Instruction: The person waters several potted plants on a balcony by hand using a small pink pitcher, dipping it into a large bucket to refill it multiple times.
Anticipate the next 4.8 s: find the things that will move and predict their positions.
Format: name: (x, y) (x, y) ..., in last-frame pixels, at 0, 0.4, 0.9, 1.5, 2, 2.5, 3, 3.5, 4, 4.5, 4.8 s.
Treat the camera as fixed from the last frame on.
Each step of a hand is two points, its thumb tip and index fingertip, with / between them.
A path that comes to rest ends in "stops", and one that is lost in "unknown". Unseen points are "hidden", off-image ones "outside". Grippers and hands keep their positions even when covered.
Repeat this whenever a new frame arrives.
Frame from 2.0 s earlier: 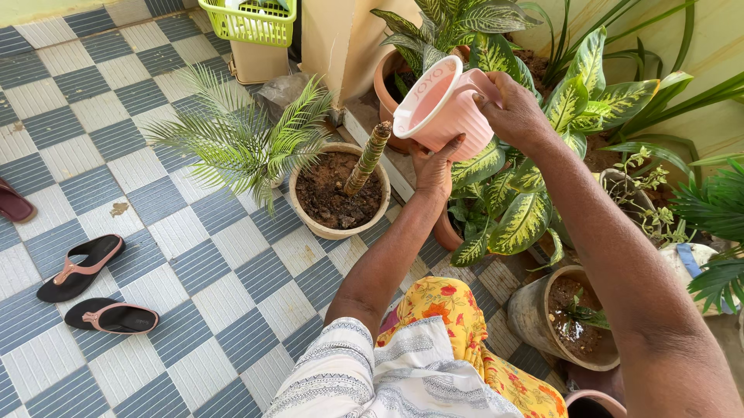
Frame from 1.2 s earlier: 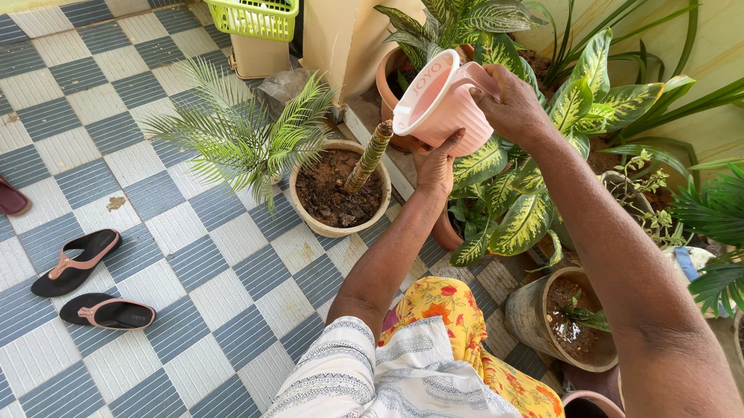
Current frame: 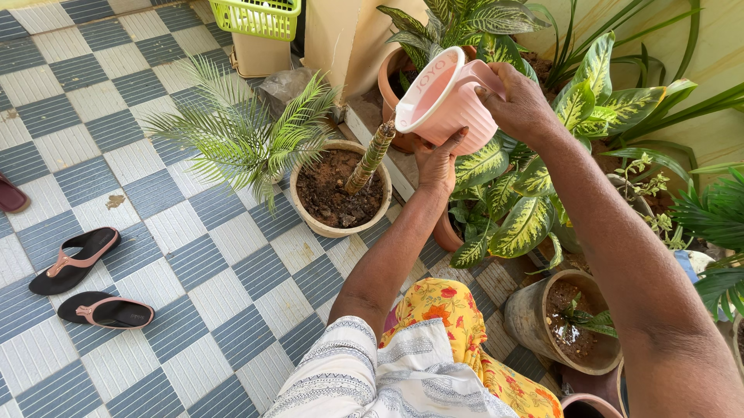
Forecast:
small pink pitcher with white rim: (449, 103) (450, 109) (460, 114) (461, 108) (453, 107) (450, 104) (448, 102) (446, 99) (451, 98) (460, 104) (465, 109)
left hand: (464, 134)/(426, 117) (467, 140)/(426, 118) (477, 146)/(435, 124) (475, 141)/(436, 119) (469, 140)/(428, 119) (466, 136)/(433, 117) (465, 134)/(427, 115) (463, 132)/(425, 113) (468, 131)/(432, 111) (477, 138)/(441, 115) (481, 142)/(444, 120)
right hand: (478, 90)/(489, 70) (490, 102)/(502, 89) (506, 112)/(514, 97) (497, 102)/(509, 75) (485, 102)/(497, 74) (481, 98)/(494, 70) (478, 99)/(490, 68) (474, 93)/(486, 62) (487, 98)/(500, 68) (501, 108)/(514, 81) (509, 113)/(520, 86)

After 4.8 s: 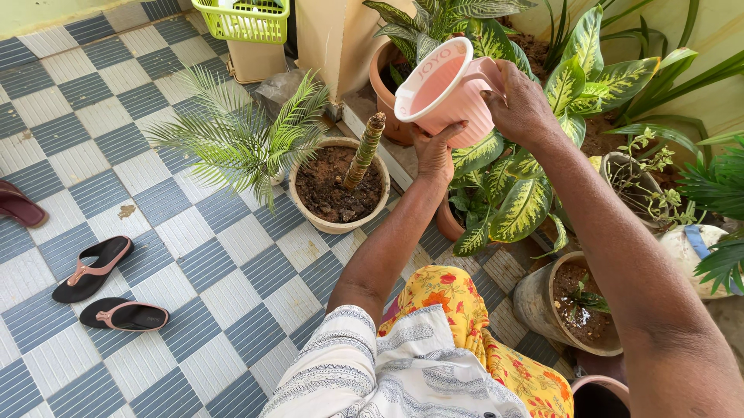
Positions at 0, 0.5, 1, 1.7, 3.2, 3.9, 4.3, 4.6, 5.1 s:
small pink pitcher with white rim: (445, 94) (442, 92) (435, 91) (429, 94) (425, 93) (430, 92) (430, 110) (424, 117) (420, 127)
left hand: (464, 126)/(428, 107) (460, 126)/(419, 105) (453, 124)/(413, 104) (447, 123)/(412, 103) (443, 121)/(414, 105) (448, 123)/(415, 103) (445, 140)/(409, 112) (432, 145)/(394, 115) (415, 154)/(404, 129)
right hand: (486, 93)/(496, 66) (484, 92)/(491, 62) (474, 89)/(478, 59) (468, 89)/(471, 56) (457, 90)/(460, 55) (472, 93)/(474, 63) (466, 123)/(474, 104) (453, 139)/(462, 118) (415, 149)/(433, 132)

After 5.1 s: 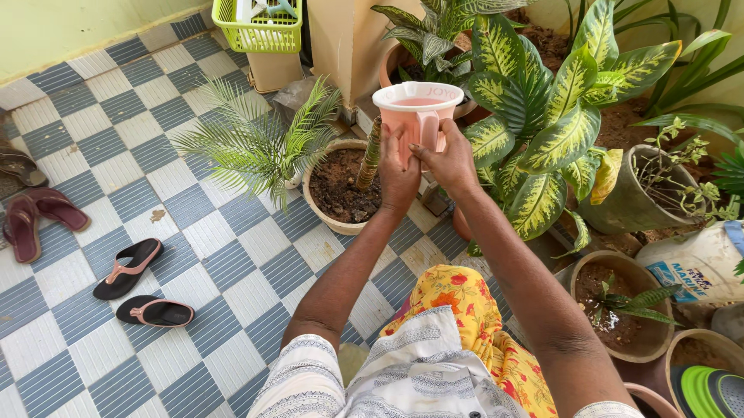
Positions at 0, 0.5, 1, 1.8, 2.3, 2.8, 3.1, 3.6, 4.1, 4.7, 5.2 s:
small pink pitcher with white rim: (416, 124) (409, 122) (401, 124) (394, 122) (381, 124) (380, 119) stops
left hand: (413, 151)/(403, 127) (419, 155)/(401, 134) (408, 147)/(393, 130) (400, 137)/(385, 122) (384, 128)/(369, 113) (381, 113)/(370, 98) (383, 109)/(370, 97) (385, 106)/(370, 95) (380, 115)/(370, 99) (377, 133)/(366, 115) (376, 122)/(365, 107)
right hand: (411, 146)/(430, 129) (408, 136)/(406, 134) (409, 143)/(410, 138) (400, 152)/(411, 131) (383, 156)/(382, 147) (380, 153)/(376, 148) (381, 152)/(377, 149) (378, 150)/(373, 150) (378, 153)/(376, 146) (387, 157)/(393, 137) (385, 147)/(384, 137)

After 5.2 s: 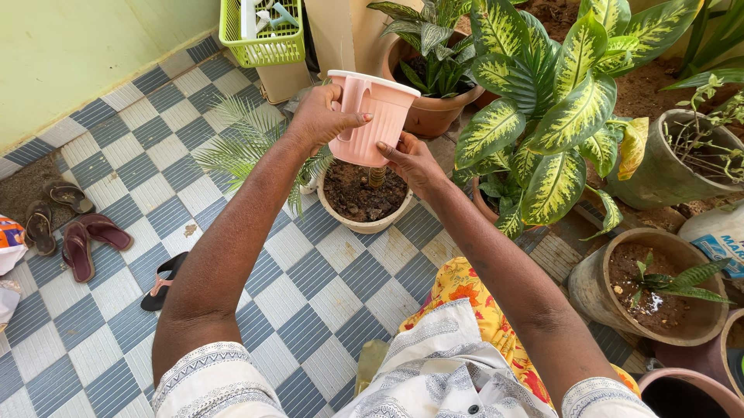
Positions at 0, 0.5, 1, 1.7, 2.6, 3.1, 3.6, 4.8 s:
small pink pitcher with white rim: (370, 116) (372, 113) (371, 111) (373, 119) (371, 115) (368, 113) (368, 110) (384, 121)
left hand: (368, 119)/(357, 105) (374, 111)/(364, 96) (376, 108)/(364, 91) (367, 124)/(359, 107) (372, 116)/(359, 102) (373, 114)/(361, 97) (371, 110)/(361, 91) (401, 152)/(377, 142)
right hand: (381, 142)/(382, 132) (381, 140)/(378, 136) (380, 139)/(377, 138) (379, 147)/(382, 138) (377, 142)/(374, 140) (375, 142)/(373, 139) (374, 139)/(372, 139) (395, 123)/(396, 141)

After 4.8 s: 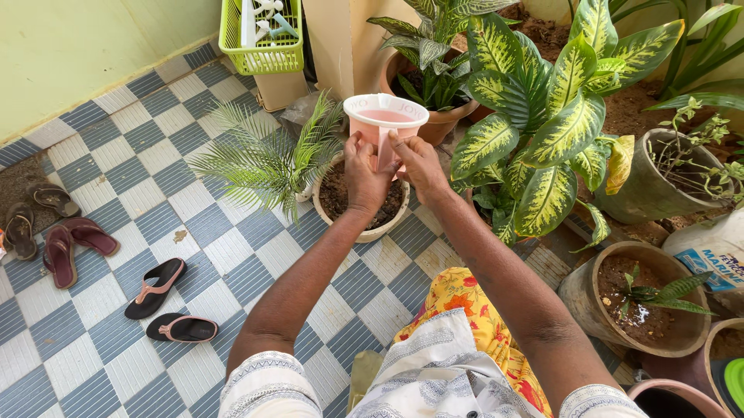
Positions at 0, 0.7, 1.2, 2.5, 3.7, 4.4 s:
small pink pitcher with white rim: (385, 131) (406, 136) (421, 130) (434, 101) (425, 94) (422, 92)
left hand: (401, 162)/(378, 152) (414, 165)/(374, 143) (427, 163)/(390, 135) (452, 128)/(420, 122) (442, 120)/(416, 115) (440, 118)/(418, 114)
right hand: (396, 134)/(395, 151) (439, 124)/(430, 135) (471, 107)/(457, 111) (455, 52)/(468, 64) (427, 52)/(456, 59) (420, 54)/(447, 56)

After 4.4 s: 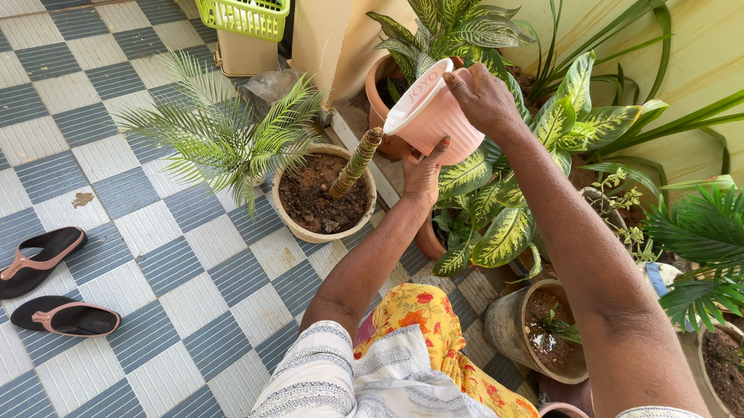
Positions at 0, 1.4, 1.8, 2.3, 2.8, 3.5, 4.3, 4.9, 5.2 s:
small pink pitcher with white rim: (435, 114) (437, 117) (449, 138) (503, 184) (633, 301) outside outside outside outside
left hand: (447, 145)/(419, 133) (449, 149)/(419, 134) (457, 169)/(421, 142) (500, 219)/(470, 171) (608, 330)/(593, 269) outside outside outside outside
right hand: (448, 78)/(468, 86) (464, 87)/(478, 99) (498, 123)/(491, 138) (565, 196)/(547, 198) (698, 352)/(671, 345) outside outside outside outside

